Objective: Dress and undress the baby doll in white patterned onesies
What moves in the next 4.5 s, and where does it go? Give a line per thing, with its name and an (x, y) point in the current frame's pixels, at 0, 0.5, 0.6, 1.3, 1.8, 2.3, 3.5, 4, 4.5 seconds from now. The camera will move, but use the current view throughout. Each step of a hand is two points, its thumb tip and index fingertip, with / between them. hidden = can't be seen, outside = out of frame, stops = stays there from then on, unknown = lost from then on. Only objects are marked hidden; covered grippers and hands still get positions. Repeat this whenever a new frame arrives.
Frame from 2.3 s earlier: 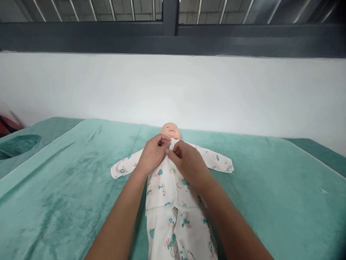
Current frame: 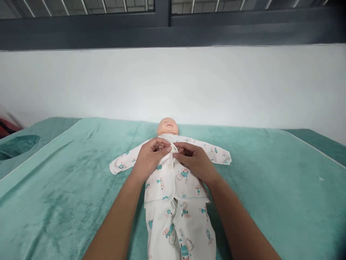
left hand: (172, 148)/(170, 146) (175, 149)/(172, 148) (175, 148)/(172, 148) (172, 152)/(173, 149) (169, 152)/(172, 153) (168, 151)/(171, 155) (164, 148)/(168, 151) (170, 150)/(168, 154) (174, 164)/(169, 170)
right hand: (175, 154)/(172, 147) (172, 156)/(169, 152) (172, 157)/(168, 153) (177, 153)/(173, 144) (176, 154)/(172, 148) (176, 152)/(172, 149) (167, 160)/(179, 166) (173, 176)/(181, 173) (177, 177)/(180, 178)

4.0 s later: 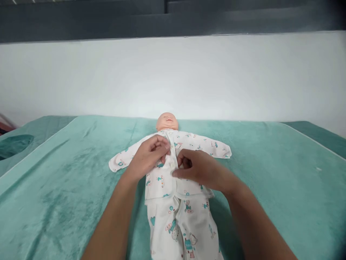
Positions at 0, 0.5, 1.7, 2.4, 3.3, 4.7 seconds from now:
left hand: (171, 144)/(169, 149) (176, 158)/(170, 165) (174, 167)/(172, 165) (176, 163)/(174, 163) (178, 164)/(174, 160) (175, 163)/(173, 163)
right hand: (175, 171)/(183, 168) (179, 171)/(182, 172) (179, 162)/(188, 169) (176, 159)/(181, 172) (175, 173)/(180, 167) (176, 168)/(181, 162)

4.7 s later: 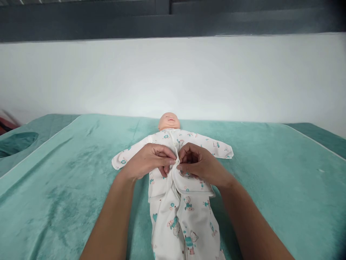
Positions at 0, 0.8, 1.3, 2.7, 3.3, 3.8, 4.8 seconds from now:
left hand: (177, 162)/(175, 162) (178, 160)/(175, 162) (179, 160)/(176, 161) (176, 165)/(174, 167) (175, 165)/(175, 167) (178, 157)/(177, 156) (178, 170)/(174, 173)
right hand: (178, 167)/(183, 161) (179, 166)/(183, 160) (180, 164)/(182, 159) (183, 165)/(182, 159) (180, 165)/(181, 160) (179, 164)/(180, 159) (176, 192)/(193, 187)

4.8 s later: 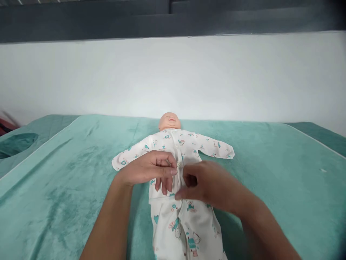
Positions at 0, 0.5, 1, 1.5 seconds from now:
left hand: (180, 170)/(175, 174) (170, 146)/(169, 152) (151, 140)/(150, 135) (111, 168)/(115, 155)
right hand: (177, 193)/(194, 188) (206, 201)/(201, 201) (205, 161)/(204, 147) (231, 151)/(229, 144)

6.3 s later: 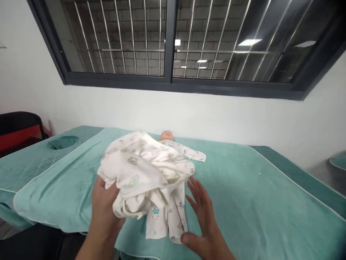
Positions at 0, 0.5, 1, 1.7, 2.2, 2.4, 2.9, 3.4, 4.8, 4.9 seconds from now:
white baby shirt with teal prints: (176, 147) (176, 147) (176, 147) (165, 153) stops
cream patterned onesie: (145, 173) (174, 189) (205, 187) (235, 185) stops
left hand: (128, 172)/(121, 159) (163, 187)/(163, 176) (149, 165)/(152, 165) (160, 142)/(164, 138) (162, 143)/(168, 139) (162, 142)/(168, 139) (162, 143)/(168, 139) (162, 142)/(169, 139) (165, 145)/(169, 146) (166, 145)/(169, 146)
right hand: (183, 233)/(196, 184) (175, 192)/(188, 166) unknown

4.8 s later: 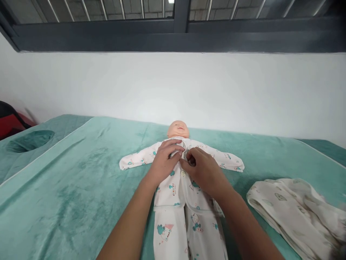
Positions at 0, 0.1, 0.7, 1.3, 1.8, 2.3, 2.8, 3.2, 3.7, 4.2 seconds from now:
left hand: (179, 152)/(186, 152) (180, 152)/(186, 153) (181, 152)/(187, 153) (181, 152)/(187, 154) (182, 153)/(188, 154) (181, 152)/(187, 154) (184, 160)/(189, 159) (186, 171)/(186, 172) (186, 167)/(186, 171) (187, 167)/(186, 171)
right hand: (184, 161)/(191, 165) (185, 160)/(192, 164) (191, 161)/(195, 164) (188, 156)/(190, 161) (188, 156)/(189, 159) (189, 155)/(189, 157) (195, 152)/(197, 157) (191, 159)/(203, 170) (192, 174)/(202, 181) (193, 169)/(193, 173)

